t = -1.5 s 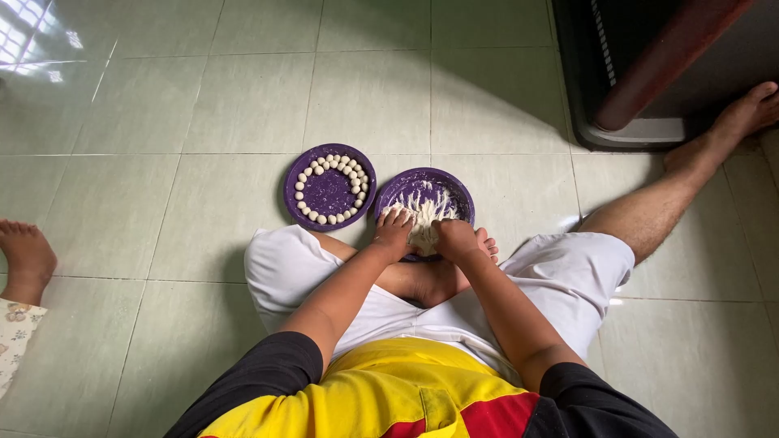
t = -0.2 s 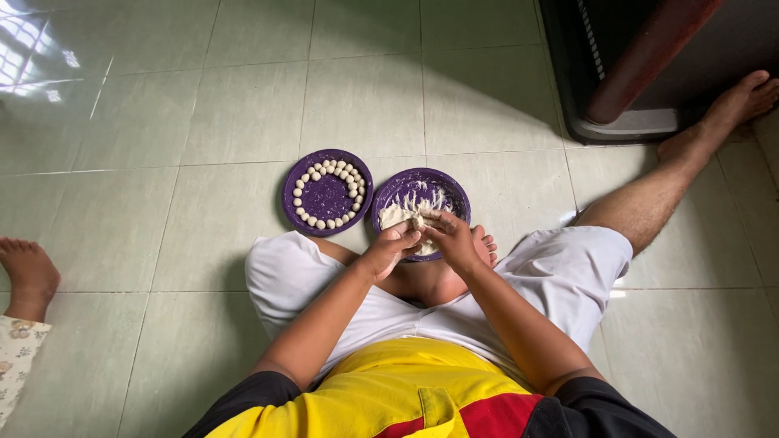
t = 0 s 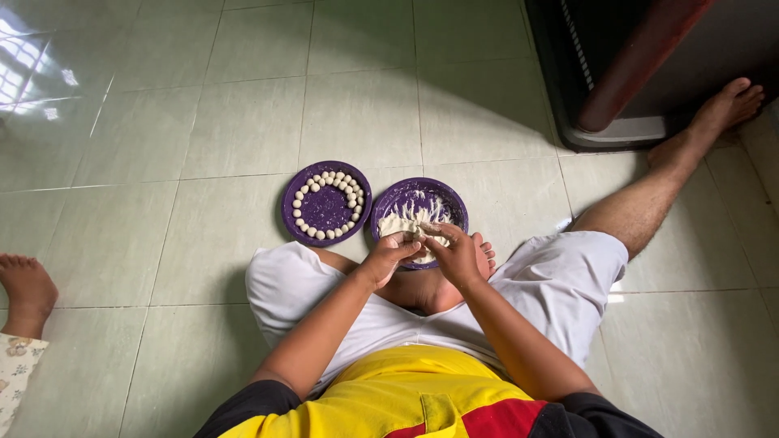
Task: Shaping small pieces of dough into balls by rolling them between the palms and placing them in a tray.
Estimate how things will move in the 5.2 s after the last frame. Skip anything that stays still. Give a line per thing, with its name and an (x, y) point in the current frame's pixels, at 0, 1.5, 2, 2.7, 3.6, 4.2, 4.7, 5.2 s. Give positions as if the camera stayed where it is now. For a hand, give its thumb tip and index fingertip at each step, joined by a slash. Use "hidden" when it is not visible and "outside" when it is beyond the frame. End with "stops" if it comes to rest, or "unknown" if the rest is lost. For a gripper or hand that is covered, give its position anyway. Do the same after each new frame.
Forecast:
small dough ball: (417, 236) (420, 240) (394, 228) (419, 235) stops
left hand: (421, 242)/(422, 239) (414, 240)/(411, 237) (403, 230)/(399, 223) (420, 241)/(417, 231) (416, 239)/(413, 236) (413, 234)/(407, 231) stops
right hand: (423, 240)/(423, 230) (425, 244)/(432, 238) (437, 223)/(448, 221) (426, 236)/(435, 215) (417, 248)/(427, 244) (415, 249)/(426, 248) (417, 245)/(427, 236) (416, 250)/(422, 241)

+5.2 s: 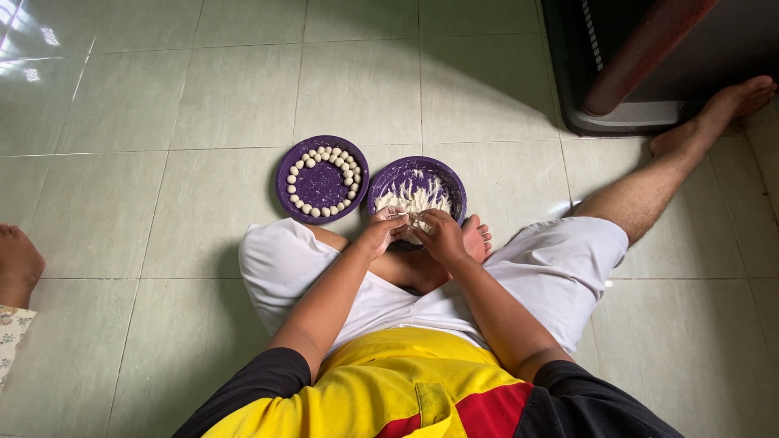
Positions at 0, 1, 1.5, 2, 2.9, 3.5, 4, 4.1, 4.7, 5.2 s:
left hand: (410, 215)/(402, 209) (412, 216)/(408, 212) (417, 222)/(414, 215) (414, 214)/(412, 212) (409, 216)/(413, 206) (405, 204)/(412, 205) (414, 218)/(414, 221) (414, 217)/(414, 220) (416, 219)/(416, 227) (415, 221)/(417, 227)
right hand: (412, 231)/(418, 221) (413, 226)/(422, 223) (413, 223)/(424, 222) (414, 221)/(427, 220) (416, 222)/(426, 208) (414, 225)/(425, 218) (408, 233)/(420, 199) (406, 235)/(417, 200) (408, 232)/(410, 217) (413, 229)/(412, 219)

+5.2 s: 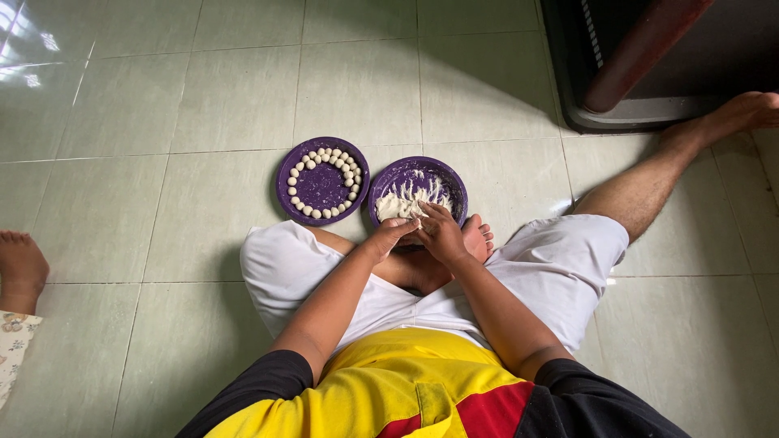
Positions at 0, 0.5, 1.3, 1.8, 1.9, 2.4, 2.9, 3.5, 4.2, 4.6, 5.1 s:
left hand: (418, 221)/(419, 227) (414, 217)/(415, 223) (412, 213)/(413, 213) (416, 222)/(410, 206) (417, 221)/(411, 204) (416, 221)/(410, 203) (414, 218)/(409, 204) (414, 216)/(411, 208) (416, 219)/(408, 206) (413, 215)/(408, 211) (396, 197)/(406, 210)

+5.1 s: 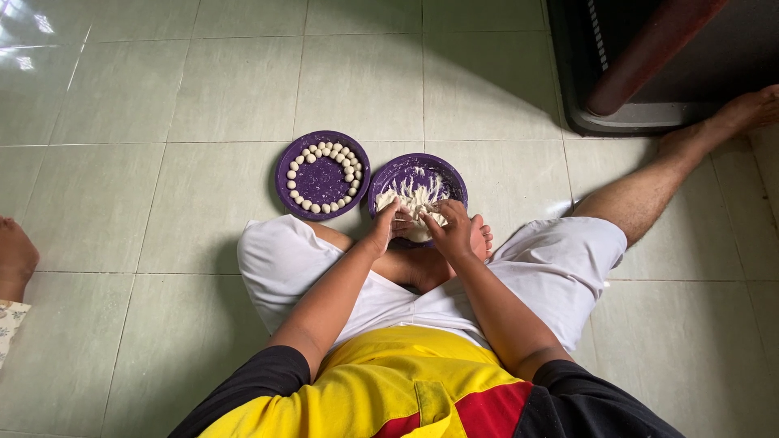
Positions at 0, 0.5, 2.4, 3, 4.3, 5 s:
small dough ball: (403, 223) (398, 224) hidden hidden (447, 219) hidden
left hand: (397, 195)/(407, 209) (366, 192)/(398, 196) (426, 173)/(426, 151) (479, 207)/(454, 171) (437, 170)/(442, 154) (420, 183)/(447, 182)
right hand: (419, 215)/(430, 214) (389, 242)/(398, 239) (480, 199)/(491, 178) (471, 207)/(444, 201) (463, 193)/(471, 186) (457, 220)/(471, 187)

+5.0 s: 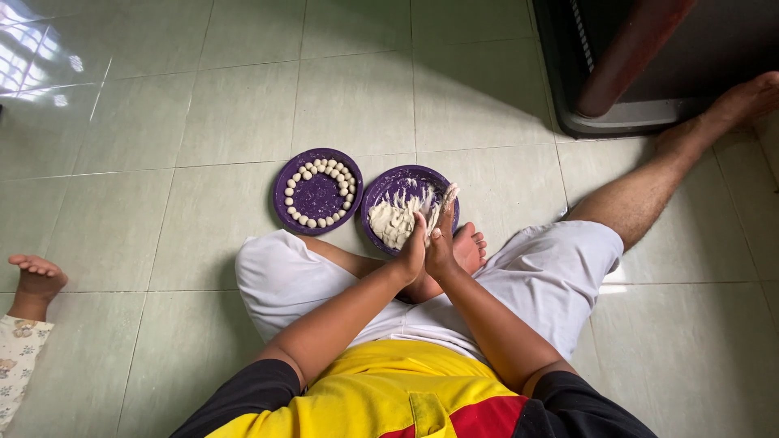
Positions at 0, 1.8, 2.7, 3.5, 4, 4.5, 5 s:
small dough ball: hidden hidden hidden hidden (353, 176) (368, 179) (372, 180)
left hand: (396, 190)/(426, 188) (383, 222)/(373, 183) (346, 179)/(334, 143) (370, 175)/(372, 179) (358, 174)/(355, 172) (367, 177)/(364, 167) (369, 179)/(368, 170)
right hand: (434, 226)/(451, 192) (423, 233)/(418, 185) (393, 186)/(383, 142) (411, 130)/(406, 114) (381, 139)/(374, 133) (383, 163)/(380, 156) (385, 168)/(382, 161)

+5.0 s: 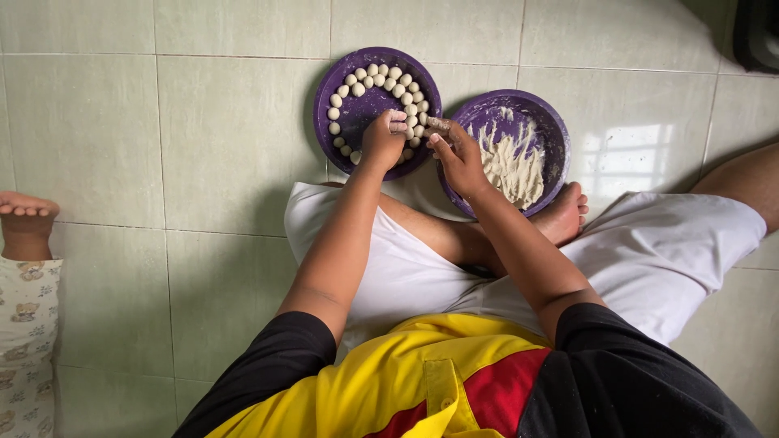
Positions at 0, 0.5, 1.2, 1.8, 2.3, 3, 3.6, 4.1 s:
small dough ball: (409, 133) (398, 149) stops
left hand: (406, 133)/(404, 118) (428, 177)/(428, 161) (454, 225)/(452, 196) (458, 218)/(456, 194) (459, 221)/(456, 196) (460, 214)/(459, 196) (464, 222)/(464, 204) (461, 216)/(456, 203)
right hand: (434, 136)/(430, 123) (471, 194)/(473, 185) (470, 226)/(470, 202) (493, 223)/(511, 223) (500, 217)/(496, 214) (478, 220)/(482, 216) (466, 229)/(466, 217) (465, 227)/(472, 219)

